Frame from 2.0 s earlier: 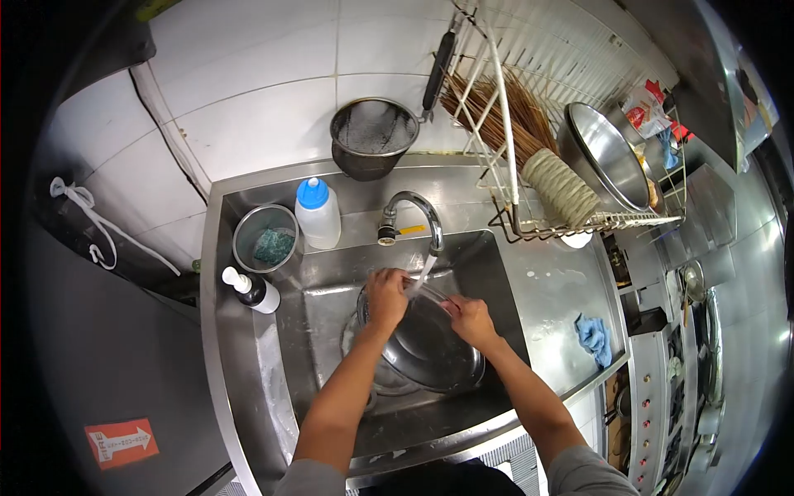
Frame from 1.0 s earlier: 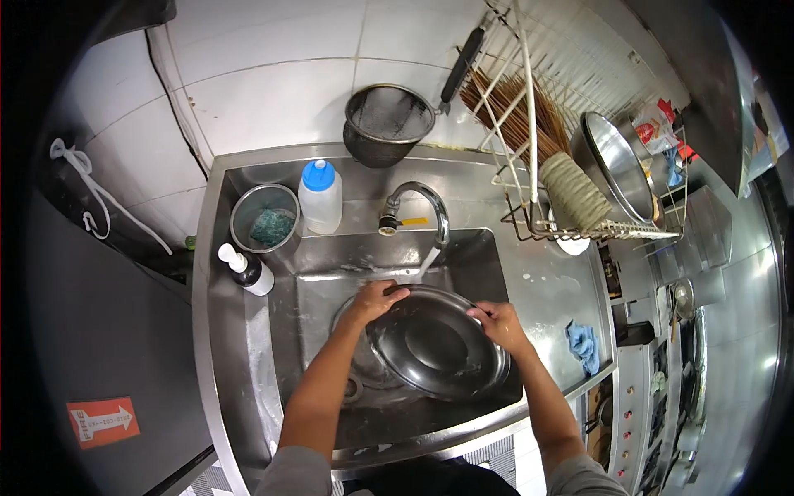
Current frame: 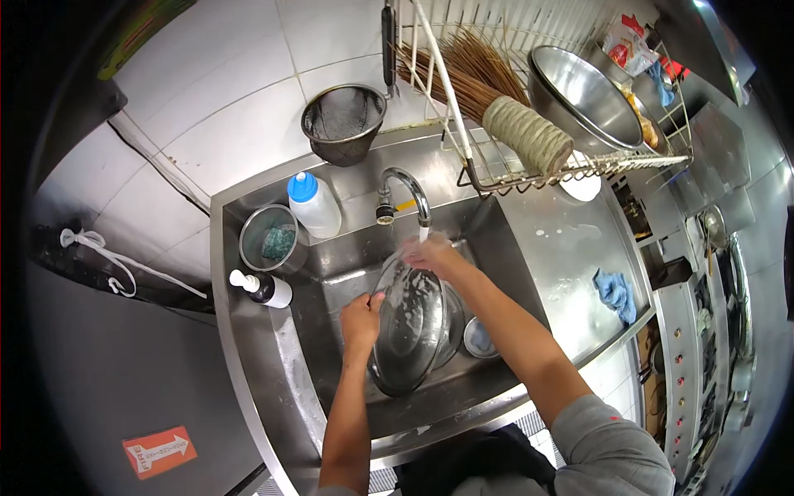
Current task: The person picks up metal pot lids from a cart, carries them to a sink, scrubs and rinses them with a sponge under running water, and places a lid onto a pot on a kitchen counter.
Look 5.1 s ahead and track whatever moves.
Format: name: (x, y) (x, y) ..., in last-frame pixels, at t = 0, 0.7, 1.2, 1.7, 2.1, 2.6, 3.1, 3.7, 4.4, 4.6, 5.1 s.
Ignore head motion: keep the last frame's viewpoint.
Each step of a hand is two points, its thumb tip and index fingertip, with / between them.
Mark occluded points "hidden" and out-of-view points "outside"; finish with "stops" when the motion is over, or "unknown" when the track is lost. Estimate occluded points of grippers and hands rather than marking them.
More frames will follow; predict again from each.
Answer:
large steel pot lid: (407, 321) (382, 332) (403, 318) (392, 338) (404, 318) (427, 291) (439, 293) (428, 310) (408, 327) (416, 306) (414, 303)
left hand: (384, 294)/(371, 309) (337, 316)/(335, 333) (331, 310)/(337, 313) (385, 297)/(373, 300) (385, 290)/(380, 298) (410, 269)/(396, 271) (411, 325)/(410, 311) (393, 352)/(386, 333) (370, 303)/(356, 310) (393, 295)/(382, 293) (385, 291)/(374, 289)
right hand: (410, 247)/(402, 247) (409, 266)/(413, 265) (449, 259)/(443, 259) (395, 278)/(401, 276) (413, 256)/(413, 254) (440, 293)/(447, 290) (418, 316)/(418, 300) (424, 248)/(432, 239) (395, 283)/(400, 265) (418, 277)/(422, 255) (426, 264)/(431, 250)

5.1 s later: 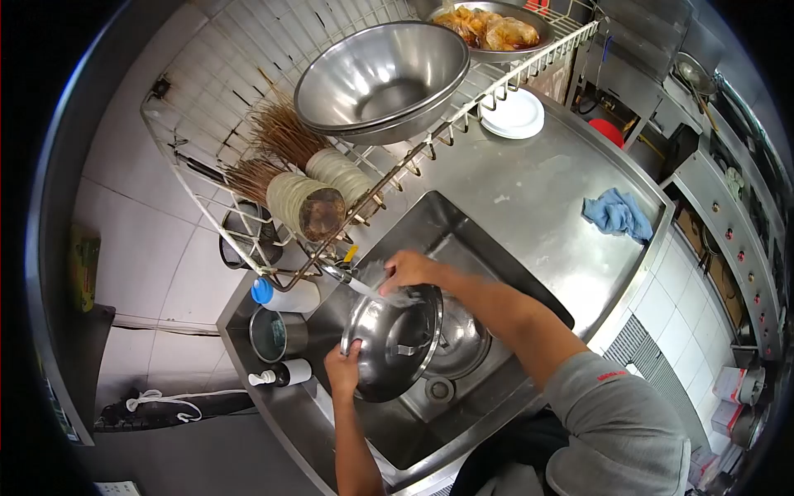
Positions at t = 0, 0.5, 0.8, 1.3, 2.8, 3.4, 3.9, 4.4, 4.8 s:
large steel pot lid: (392, 339) (389, 332) (406, 328) (393, 347) (420, 306) (415, 325) (368, 338) (354, 367) (337, 416)
left hand: (359, 342)/(354, 341) (363, 344)/(359, 344) (367, 352)/(369, 351) (364, 382)/(363, 380) (421, 309)/(383, 314) (355, 345)/(363, 340) (350, 375)/(357, 376) (347, 414)/(359, 421) (348, 477)/(352, 474)
right hand: (384, 301)/(389, 283) (389, 279)/(391, 266) (372, 317)/(376, 292) (418, 306)/(423, 302) (456, 300)/(459, 299) (473, 302)/(472, 301) (378, 340)/(379, 314) (385, 329)/(383, 307) (404, 307)/(397, 303)

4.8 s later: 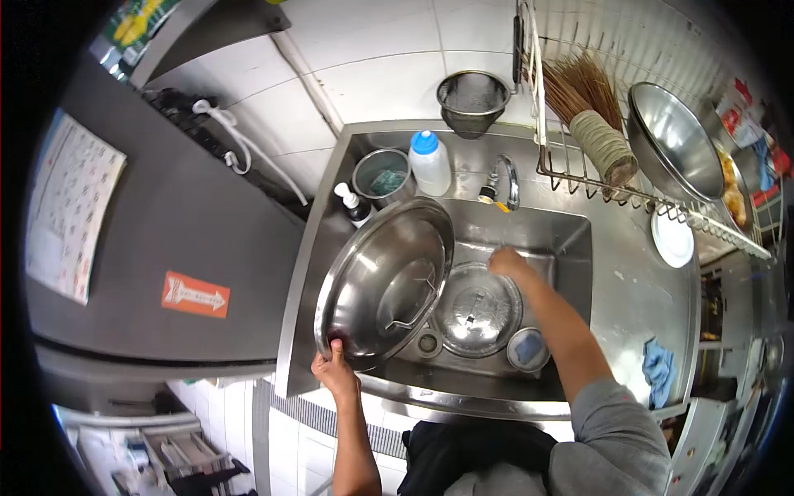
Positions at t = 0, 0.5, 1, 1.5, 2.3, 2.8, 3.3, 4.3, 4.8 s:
large steel pot lid: (386, 284) (409, 330) (435, 388) (496, 419) outside outside hidden hidden hidden
left hand: (337, 337)/(337, 338) (368, 412)/(373, 398) (406, 458)/(417, 438) outside outside outside outside unknown
right hand: (493, 266)/(489, 258) (459, 360)/(443, 357) (458, 418)/(446, 406) (520, 421)/(512, 421) outside unknown

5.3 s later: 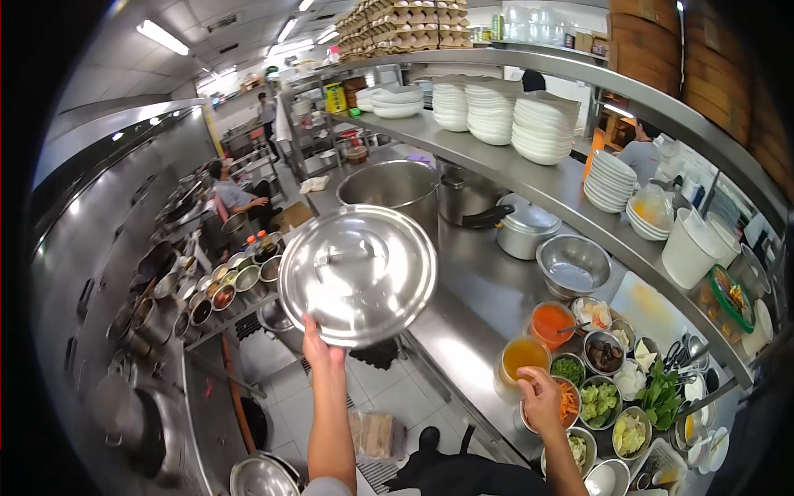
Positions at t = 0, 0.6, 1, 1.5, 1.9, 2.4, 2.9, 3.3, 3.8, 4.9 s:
large steel pot lid: (359, 274) (376, 202) (384, 184) (390, 185) (390, 185) hidden hidden hidden hidden hidden
left hand: (303, 313)/(317, 305) (342, 216)/(349, 214) (362, 198)/(341, 213) (382, 219)/(363, 212) (429, 466)/(434, 464) (446, 482)/(448, 475) outside unknown
right hand: (522, 382)/(522, 373) (512, 352)/(511, 346) (502, 358)/(503, 351) (488, 377)/(491, 370) (480, 468)/(482, 462) outside outside outside unknown

